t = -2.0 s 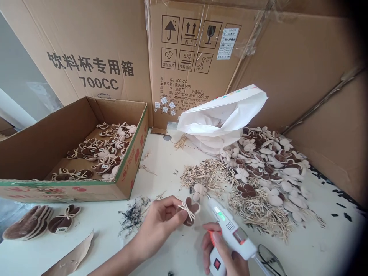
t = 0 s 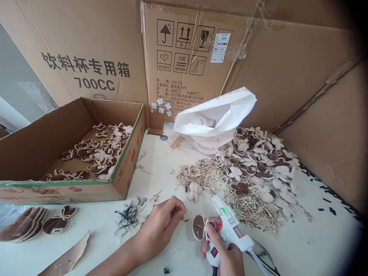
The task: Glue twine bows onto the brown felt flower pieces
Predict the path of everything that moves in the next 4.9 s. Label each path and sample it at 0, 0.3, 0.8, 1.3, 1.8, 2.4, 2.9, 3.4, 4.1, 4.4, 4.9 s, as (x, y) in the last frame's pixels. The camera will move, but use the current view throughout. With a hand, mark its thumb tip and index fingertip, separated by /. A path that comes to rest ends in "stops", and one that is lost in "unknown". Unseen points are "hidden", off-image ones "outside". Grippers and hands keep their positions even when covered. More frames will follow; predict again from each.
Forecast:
tiny white label: hidden (197, 232) (190, 235) (187, 226) (182, 214) (181, 204) (176, 214) hidden hidden hidden hidden
left hand: (180, 211)/(183, 216) (189, 230)/(191, 235) (185, 232)/(194, 234) (191, 224)/(185, 229) (185, 213)/(187, 217) (181, 206)/(181, 216) (174, 210)/(169, 224) (184, 209)/(180, 204) (188, 213)/(188, 219) (188, 214)/(188, 218) (186, 210)/(186, 213)

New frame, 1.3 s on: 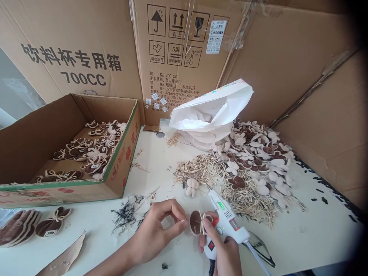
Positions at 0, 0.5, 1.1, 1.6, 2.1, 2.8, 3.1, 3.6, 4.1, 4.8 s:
tiny white label: (183, 222) (179, 210) (178, 200) (173, 210) hidden hidden hidden hidden hidden (182, 213)
left hand: (187, 219)/(182, 225) (182, 209)/(184, 212) (178, 202)/(178, 211) (171, 206)/(166, 220) (181, 205)/(177, 199) (185, 209)/(185, 214) (185, 210)/(185, 213) (182, 206)/(183, 208) (184, 206)/(179, 212) (184, 213)/(183, 213)

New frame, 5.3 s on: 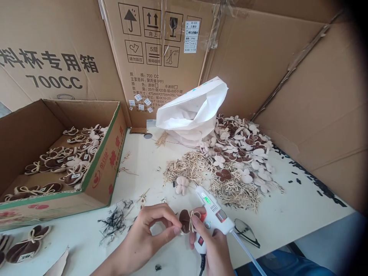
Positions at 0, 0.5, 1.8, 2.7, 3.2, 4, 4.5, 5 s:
white hot glue gun: (212, 209) (210, 210) (207, 212) (207, 210) (206, 211) (205, 211) stops
large brown felt piece with twine bow: (188, 220) (187, 223) (184, 224) (184, 225) (183, 224) (183, 227) (181, 231) (180, 231)
left hand: (180, 225)/(181, 231) (183, 229)/(183, 233) (180, 226)/(179, 223) (181, 231)/(174, 234) (181, 231)/(175, 236) (182, 234)/(175, 239) (181, 244)/(174, 241) (181, 246)/(174, 242)
right hand: (193, 214)/(195, 214) (192, 215)/(193, 216) (190, 217)/(192, 218) (189, 217)/(190, 217) (190, 217)/(190, 218) (189, 217)/(189, 219) (186, 219)/(187, 218) (186, 219)/(187, 219)

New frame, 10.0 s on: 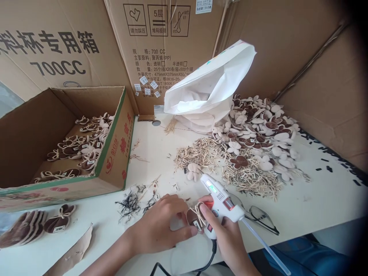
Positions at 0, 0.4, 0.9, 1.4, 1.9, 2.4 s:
white hot glue gun: (220, 199) (219, 199) (222, 198) (224, 199) (229, 198) (229, 196)
large brown felt piece with twine bow: (195, 217) (194, 215) (187, 201) (198, 216) (201, 213) (202, 209)
tiny white label: (197, 225) (197, 225) (198, 224) (199, 223) (202, 220) (202, 215)
left hand: (198, 232)/(193, 227) (202, 227)/(197, 229) (196, 206)/(190, 212) (204, 238)/(199, 228) (182, 192)/(185, 201) (188, 211)/(184, 224)

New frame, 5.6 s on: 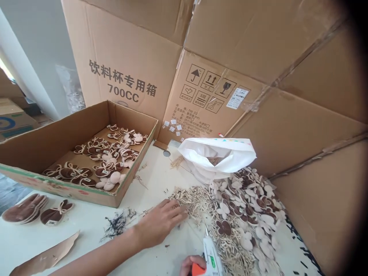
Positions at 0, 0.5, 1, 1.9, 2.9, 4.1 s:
white hot glue gun: hidden hidden (201, 260) (200, 253) (196, 251) (202, 253)
small brown and pink felt flower: hidden (173, 210) (165, 206) (175, 235) (175, 244) (177, 241)
left hand: (174, 222)/(188, 217) (175, 208)/(175, 214) (166, 207)/(171, 203) (175, 227)/(176, 235) (181, 243)/(182, 246) (179, 237)/(177, 238)

